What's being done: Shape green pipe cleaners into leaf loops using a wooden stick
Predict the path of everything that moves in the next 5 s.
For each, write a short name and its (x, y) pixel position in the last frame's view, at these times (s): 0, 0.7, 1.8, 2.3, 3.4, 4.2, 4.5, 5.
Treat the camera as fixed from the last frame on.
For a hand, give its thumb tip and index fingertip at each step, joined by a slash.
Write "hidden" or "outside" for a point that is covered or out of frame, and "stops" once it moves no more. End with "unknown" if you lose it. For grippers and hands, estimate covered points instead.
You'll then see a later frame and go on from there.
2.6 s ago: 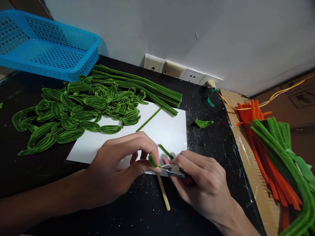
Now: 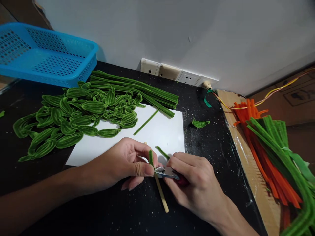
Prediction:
red-handled metal nippers: (173, 174) (172, 180) (182, 144) (178, 143) (175, 144) (178, 141) stops
small green pipe cleaner leaf: (151, 159) (154, 169) (152, 151) (153, 153) (152, 150) (156, 164) (151, 167) (153, 166)
left hand: (163, 174)/(153, 172) (164, 186)/(152, 183) (162, 155)/(154, 153) (160, 153)/(159, 156) (162, 153)/(155, 152) (167, 170)/(162, 171) (161, 177)/(159, 175) (148, 171)/(158, 175)
right hand: (165, 169)/(176, 184) (167, 172)/(172, 184) (179, 145)/(180, 147) (174, 141)/(171, 137) (173, 149)/(168, 138) (177, 185)/(163, 171) (167, 181)/(159, 176) (159, 169)/(163, 178)

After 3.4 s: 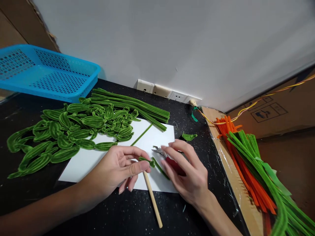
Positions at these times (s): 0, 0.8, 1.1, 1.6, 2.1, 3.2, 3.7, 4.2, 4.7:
small green pipe cleaner leaf: (147, 161) (150, 174) (145, 177) (147, 177) (148, 176) hidden (149, 175) (145, 180) (151, 170)
left hand: (155, 163)/(149, 163) (159, 180)/(155, 181) (154, 187)/(152, 185) (142, 181)/(151, 185) (143, 175)/(151, 179) (142, 185)/(152, 187) (158, 187)/(155, 185) (152, 184)/(154, 190) (153, 173)/(154, 181)
right hand: (165, 160)/(161, 150) (167, 193)/(156, 181) (159, 190)/(152, 186) (152, 179)/(156, 188) (156, 176)/(150, 175) (151, 177)/(152, 191) (161, 185)/(154, 184) (156, 183)/(154, 196) (160, 172)/(157, 180)

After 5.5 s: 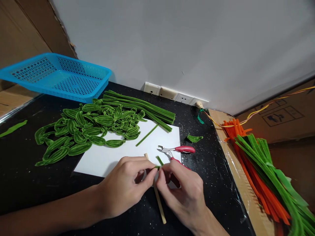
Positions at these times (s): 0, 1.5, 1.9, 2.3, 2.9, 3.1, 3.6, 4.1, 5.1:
small green pipe cleaner leaf: (157, 168) (157, 165) (160, 168) (158, 169) (157, 162) (157, 160) (160, 167) (160, 176) (162, 168)
left hand: (154, 169)/(151, 181) (153, 164)/(156, 166) (155, 166)/(160, 166) (152, 169)/(158, 172) (155, 161)/(155, 162) (157, 160)/(155, 161) (162, 163)/(160, 167) (165, 171)/(159, 180) (164, 161)/(158, 174)
right hand: (161, 171)/(162, 180) (163, 171)/(159, 168) (164, 170)/(161, 166) (162, 173)/(159, 173) (161, 171)/(158, 159) (163, 172)/(158, 167) (162, 166)/(163, 168) (163, 176)/(163, 179) (169, 171)/(164, 169)

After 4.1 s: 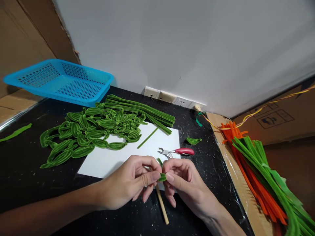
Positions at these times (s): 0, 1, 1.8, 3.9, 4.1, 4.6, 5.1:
small green pipe cleaner leaf: (162, 177) (163, 170) (164, 170) (162, 171) (163, 170) hidden hidden
left hand: (167, 172)/(161, 181) (165, 163)/(160, 175) (169, 174)/(161, 174) (158, 174)/(152, 181) (160, 166)/(158, 175) (121, 122)/(111, 136) (111, 100)/(109, 107)
right hand: (165, 176)/(165, 180) (170, 172)/(165, 170) (169, 174)/(162, 174) (175, 185)/(165, 184) (165, 175)/(163, 175) (186, 153)/(184, 156) (179, 157)/(185, 134)

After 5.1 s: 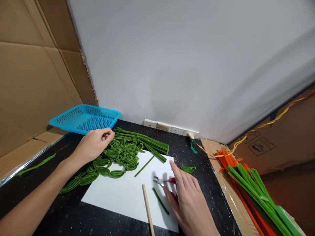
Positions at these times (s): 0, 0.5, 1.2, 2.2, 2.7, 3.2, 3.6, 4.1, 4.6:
long green pipe cleaner: hidden hidden hidden (155, 186) (164, 186) (150, 198) (151, 192) stops
left hand: (116, 134)/(114, 139) (131, 134)/(127, 136) (128, 130)/(132, 132) (152, 186)/(152, 188) (138, 179)/(149, 174) (145, 177)/(148, 181) (144, 173)/(147, 175) (142, 169)/(143, 170) (143, 167)/(146, 170)
right hand: (168, 184)/(171, 162) (171, 184)/(173, 161) (170, 185)/(165, 177) (163, 198)/(155, 177) (163, 188)/(161, 184) (155, 208)/(158, 223) stops

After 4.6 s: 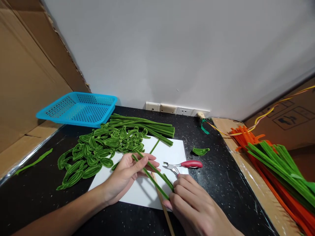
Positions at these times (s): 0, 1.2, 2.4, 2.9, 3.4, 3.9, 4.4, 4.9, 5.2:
long green pipe cleaner: (160, 182) (166, 177) (164, 174) (159, 174) (159, 177) (160, 169) (159, 170) (158, 169) (161, 172)
left hand: (150, 156)/(154, 158) (151, 158)/(155, 162) (151, 158)/(152, 166) (151, 157)/(156, 158) (149, 156)/(155, 163) (146, 152)/(151, 158) (146, 151)/(151, 155) (145, 150)/(148, 157) (145, 150)/(148, 157)
right hand: (169, 199)/(174, 214) (173, 189)/(168, 187) (173, 190)/(172, 194) (172, 191)/(169, 195) (173, 194)/(168, 199) (177, 186)/(172, 179) (179, 186)/(170, 185) (180, 187)/(169, 185) (178, 185)/(171, 178)

